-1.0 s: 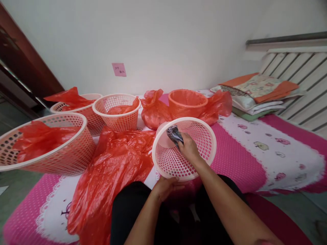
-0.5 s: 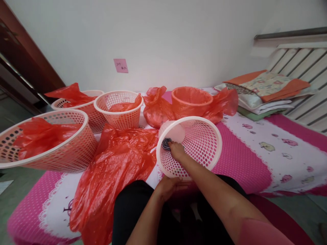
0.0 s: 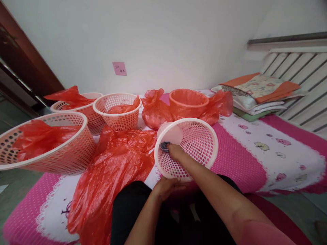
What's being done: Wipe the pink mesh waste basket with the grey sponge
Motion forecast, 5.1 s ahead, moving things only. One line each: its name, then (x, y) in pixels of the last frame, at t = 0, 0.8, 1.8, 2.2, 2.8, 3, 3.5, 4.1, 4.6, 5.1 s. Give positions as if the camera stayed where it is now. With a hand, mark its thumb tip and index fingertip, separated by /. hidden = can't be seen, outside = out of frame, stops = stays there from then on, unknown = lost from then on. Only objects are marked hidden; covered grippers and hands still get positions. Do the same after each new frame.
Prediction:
grey sponge: (166, 147) (171, 158) (180, 178) (193, 157) (192, 156) (189, 154) (173, 139) (167, 146) (166, 148) (169, 152)
left hand: (182, 180)/(182, 172) (185, 184)/(186, 175) (180, 172)/(183, 170) (183, 182)/(184, 173) (180, 177)/(179, 176) stops
right hand: (170, 150)/(168, 150) (179, 165)/(174, 163) (181, 169)/(175, 164) (196, 152)/(192, 148) (194, 152)/(189, 149) (191, 151)/(188, 148) (182, 144)/(178, 142) (171, 148)/(167, 148) (170, 150)/(168, 151) (174, 155)/(170, 156)

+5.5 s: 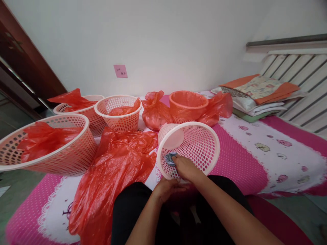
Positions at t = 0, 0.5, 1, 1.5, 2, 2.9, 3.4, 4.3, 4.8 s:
pink mesh waste basket: (188, 151) (186, 150) (184, 148) (185, 148) (184, 148) (182, 148) (182, 148) (182, 150) (179, 151)
grey sponge: (172, 159) (177, 168) (180, 175) (197, 168) (192, 181) (181, 153) (163, 143) (165, 153) (167, 164)
right hand: (177, 163)/(173, 163) (182, 171)/(174, 168) (179, 172)/(174, 171) (195, 159)/(188, 152) (192, 173)/(185, 167) (181, 149)/(179, 148) (166, 146)/(164, 146) (169, 155)/(166, 156) (172, 170)/(167, 168)

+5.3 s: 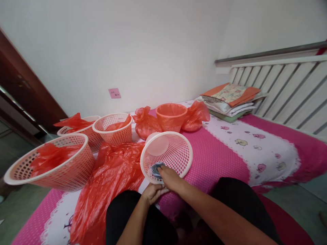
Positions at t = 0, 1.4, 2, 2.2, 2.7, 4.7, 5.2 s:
pink mesh waste basket: (166, 157) (158, 147) (162, 147) (164, 147) (171, 152) (174, 154) (174, 153)
grey sponge: (158, 169) (187, 151) (185, 151) (185, 152) (171, 146) (162, 155) (166, 161)
left hand: (165, 187)/(165, 175) (161, 167)/(160, 166) (167, 168)/(169, 169) (168, 169)/(170, 168) (170, 174)/(171, 173) (173, 179)/(175, 173) (171, 181)/(175, 172)
right hand: (162, 176)/(159, 173) (187, 146)/(182, 141) (185, 145)/(182, 144) (186, 145)/(181, 144) (172, 144)/(170, 142) (167, 160)/(161, 156) unknown

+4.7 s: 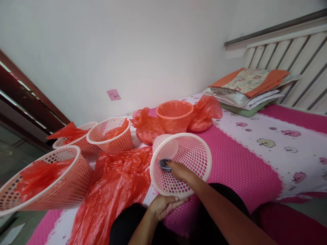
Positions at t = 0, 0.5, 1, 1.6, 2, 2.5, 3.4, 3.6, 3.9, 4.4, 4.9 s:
pink mesh waste basket: (179, 165) (179, 164) (178, 164) (175, 162) (174, 160) (175, 162) (179, 163) stops
grey sponge: (166, 165) (170, 173) (177, 186) (175, 189) (185, 165) (181, 165) (170, 153) (162, 150) (162, 158) (163, 159) (164, 163)
left hand: (179, 200)/(182, 189) (177, 202)/(181, 187) (176, 200)/(178, 183) (177, 197)/(177, 181) (174, 191)/(175, 192) (174, 191)/(175, 193) (177, 195)/(176, 195) (177, 196)/(177, 195) (177, 195)/(181, 189) stops

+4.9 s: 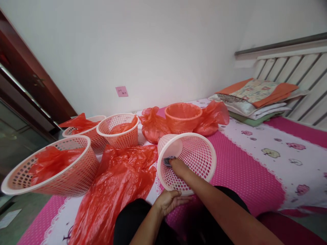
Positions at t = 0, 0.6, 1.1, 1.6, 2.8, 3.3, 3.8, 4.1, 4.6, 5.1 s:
pink mesh waste basket: (185, 163) (187, 165) (187, 165) (186, 164) hidden hidden (181, 158) (184, 161) stops
grey sponge: (169, 162) (173, 171) (176, 177) (181, 187) (182, 201) (177, 210) (185, 184) (186, 165) (170, 147) (171, 153)
left hand: (182, 194)/(187, 189) (183, 196)/(188, 192) (182, 201)/(187, 191) (182, 199)/(184, 190) unknown
right hand: (173, 163)/(170, 165) (178, 174)/(175, 175) (186, 186)/(177, 180) (187, 189)/(180, 185) (185, 197)/(176, 189) (181, 206)/(172, 201) (186, 179)/(177, 172) (188, 162)/(184, 157) (172, 152)/(170, 149) unknown

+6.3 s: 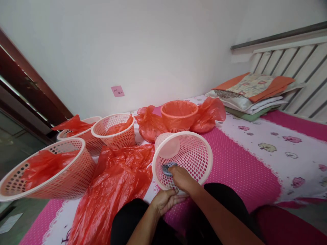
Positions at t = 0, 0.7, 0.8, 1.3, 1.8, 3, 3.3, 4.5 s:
grey sponge: (169, 169) (178, 185) (178, 186) (179, 189) (173, 188) (188, 161) (179, 160) (170, 158)
left hand: (179, 192)/(183, 189) (179, 199)/(181, 188) (179, 198)/(181, 188) (181, 197)/(181, 183) (179, 186)/(182, 184) (176, 188)/(175, 189) (176, 186)/(176, 189) (183, 192)/(186, 190)
right hand: (175, 175)/(170, 176) (181, 185)/(174, 186) (181, 186)/(175, 187) (181, 187)/(177, 186) (176, 185)/(167, 179) (192, 152)/(181, 154) (182, 155)/(178, 155) (173, 165)/(168, 154)

